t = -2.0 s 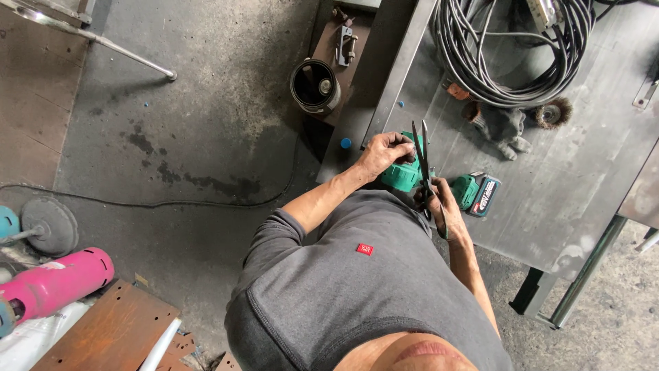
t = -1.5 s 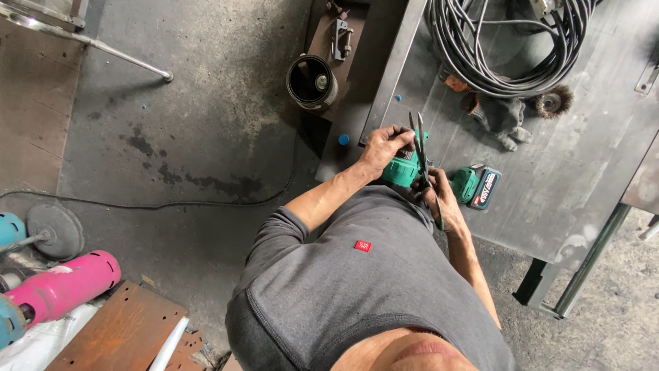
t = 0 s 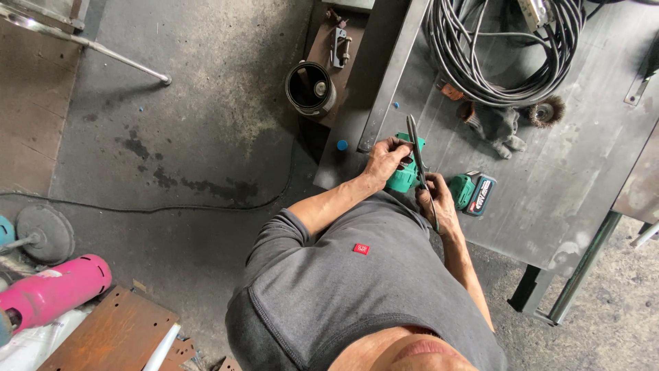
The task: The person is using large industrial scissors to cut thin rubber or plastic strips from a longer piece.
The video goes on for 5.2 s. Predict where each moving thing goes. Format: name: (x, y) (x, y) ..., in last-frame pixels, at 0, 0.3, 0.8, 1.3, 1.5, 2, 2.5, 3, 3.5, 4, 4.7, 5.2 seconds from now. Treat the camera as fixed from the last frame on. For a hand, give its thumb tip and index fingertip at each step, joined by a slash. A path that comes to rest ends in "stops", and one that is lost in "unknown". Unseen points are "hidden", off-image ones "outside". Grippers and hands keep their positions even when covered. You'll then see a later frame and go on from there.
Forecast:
large metal scissors: (421, 171) (419, 172) (414, 174) (407, 171) (413, 175) (412, 178) (410, 177) (411, 180) (412, 180) (415, 180) stops
left hand: (409, 147)/(410, 148) (408, 142)/(409, 145) (399, 145)/(401, 146) (394, 146)/(396, 148) (400, 148)/(401, 149) (399, 152)/(399, 154) (395, 153)/(396, 157) (396, 154)/(396, 156) (397, 154)/(396, 156) (401, 155)/(400, 159) (400, 160)/(397, 164) (400, 161)/(397, 164)
right hand: (417, 189)/(420, 179) (419, 188)/(419, 181) (413, 191)/(415, 181) (406, 196)/(407, 185) (414, 196)/(413, 185) (413, 198)/(414, 190) stops

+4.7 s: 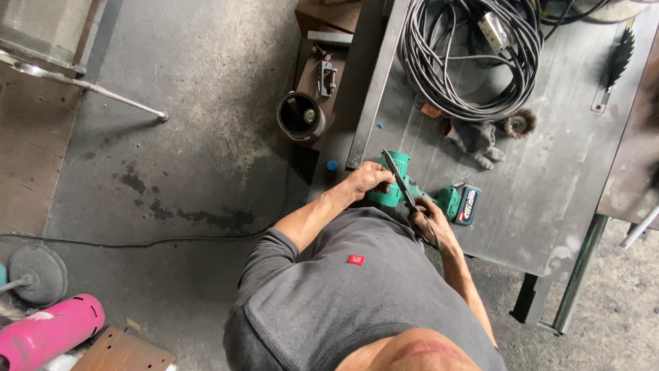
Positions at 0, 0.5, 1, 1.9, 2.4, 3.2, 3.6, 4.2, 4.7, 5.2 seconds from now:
large metal scissors: (406, 194) (410, 194) (419, 189) (428, 182) (436, 176) (437, 177) (443, 183) (458, 191) (475, 223) (480, 226)
left hand: (392, 179)/(389, 182) (391, 179)/(390, 182) (385, 171)/(384, 182) (391, 167)/(390, 178) (380, 150)/(381, 154) (381, 111)/(362, 83) (381, 111)/(364, 82) (370, 100)/(349, 77) (360, 92)/(336, 70) (361, 92)/(338, 71)
right hand: (411, 213)/(409, 207) (414, 210)/(410, 208) (425, 203)/(417, 201) (430, 194)/(422, 191) (433, 190)/(427, 184) (430, 193)/(424, 187) (433, 195)/(430, 192) (443, 201)/(444, 197) (465, 224)/(460, 225) (473, 223)/(462, 226)

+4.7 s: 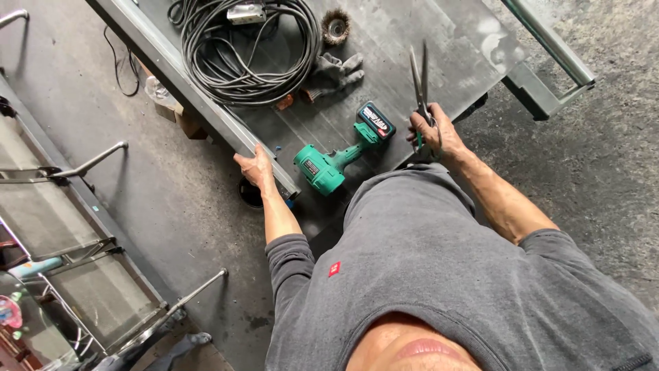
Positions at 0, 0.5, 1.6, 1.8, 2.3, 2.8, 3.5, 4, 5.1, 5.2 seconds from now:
large metal scissors: (422, 101) (434, 92) (437, 85) (437, 89) (442, 83) (443, 78) (428, 77) (411, 86) (384, 83) (383, 82)
right hand: (413, 115)/(417, 116) (423, 102)/(426, 109) (417, 101)/(429, 104) (417, 104)/(432, 105) (419, 100)/(434, 106) (435, 81)/(431, 93) (423, 83)/(421, 95) (407, 96)/(409, 94) (390, 103)/(391, 99) (388, 101)/(389, 99)

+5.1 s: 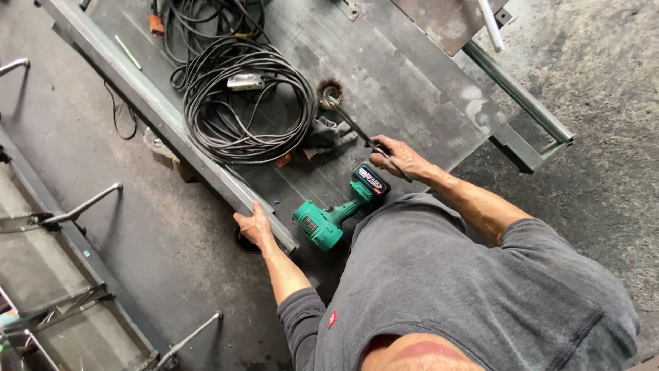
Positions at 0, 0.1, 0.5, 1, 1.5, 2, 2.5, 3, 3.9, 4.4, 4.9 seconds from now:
large metal scissors: (364, 137) (363, 136) (365, 134) (348, 150) (229, 179) (153, 195) (104, 180) (13, 136) (285, 185) (247, 192) (243, 189)
left hand: (256, 201)/(239, 211) (255, 200)/(236, 212) (260, 200)/(247, 209) (261, 198)/(246, 209) (259, 201)/(243, 213) (258, 199)/(248, 212) (264, 191)/(255, 204) (267, 189)/(258, 202) (231, 232)/(211, 195) (190, 208)/(177, 188) (162, 212)/(173, 197)
right hand: (371, 154)/(372, 150) (368, 153)/(371, 149) (372, 153)/(365, 151) (356, 162)/(348, 157) (253, 170)/(241, 197) (167, 197)/(161, 215) (117, 180)/(103, 198) (20, 158)/(31, 163) (303, 221)/(285, 202) (265, 228)/(255, 206) (267, 226)/(248, 197)

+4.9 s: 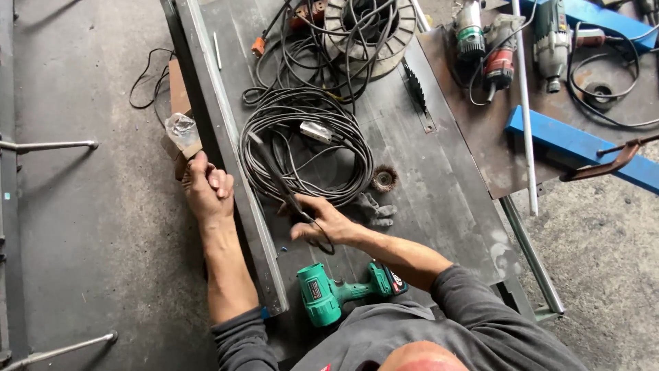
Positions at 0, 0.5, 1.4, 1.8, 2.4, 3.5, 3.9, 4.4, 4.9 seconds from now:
large metal scissors: (290, 198) (314, 232) (357, 213) (365, 216) (362, 213) (338, 218) (336, 220) (332, 225) (328, 229)
left hand: (194, 171)/(206, 166) (230, 198)/(248, 205) (261, 230)/(245, 236) (234, 258)/(235, 258) (317, 353)/(315, 347) outside outside outside/(293, 369) (279, 340)/(279, 340)
right hand: (295, 239)/(282, 207) (323, 274)/(306, 233) (354, 235)/(350, 222) (361, 235)/(360, 222) (361, 233)/(355, 219) (340, 241)/(331, 228) (339, 242)/(332, 229) (336, 246)/(326, 232) (330, 259)/(320, 233)

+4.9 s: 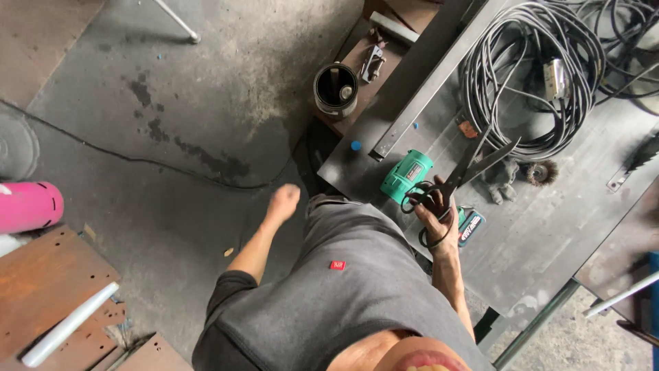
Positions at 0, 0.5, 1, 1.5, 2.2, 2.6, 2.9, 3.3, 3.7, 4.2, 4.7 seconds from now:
large metal scissors: (450, 185) (437, 172) (412, 178) (417, 190) (425, 189) (427, 190) (426, 191) (422, 184) stops
left hand: (298, 180)/(296, 179) (403, 149)/(412, 143) (421, 181)/(430, 175) (423, 186)/(431, 183) (423, 186)/(433, 185) (422, 181)/(433, 180) (420, 183)/(432, 180) (419, 178)/(430, 174) (419, 175)/(427, 175) (418, 174)/(429, 173) (417, 176)/(430, 169)
right hand: (422, 204)/(437, 177) (419, 194)/(425, 178) (397, 200)/(407, 187) (400, 207)/(405, 196) (403, 205)/(408, 195) (412, 208)/(411, 196) (411, 208)/(412, 201) (405, 206)/(416, 185) (406, 212)/(413, 196) (416, 210)/(412, 194) (411, 205)/(415, 186)

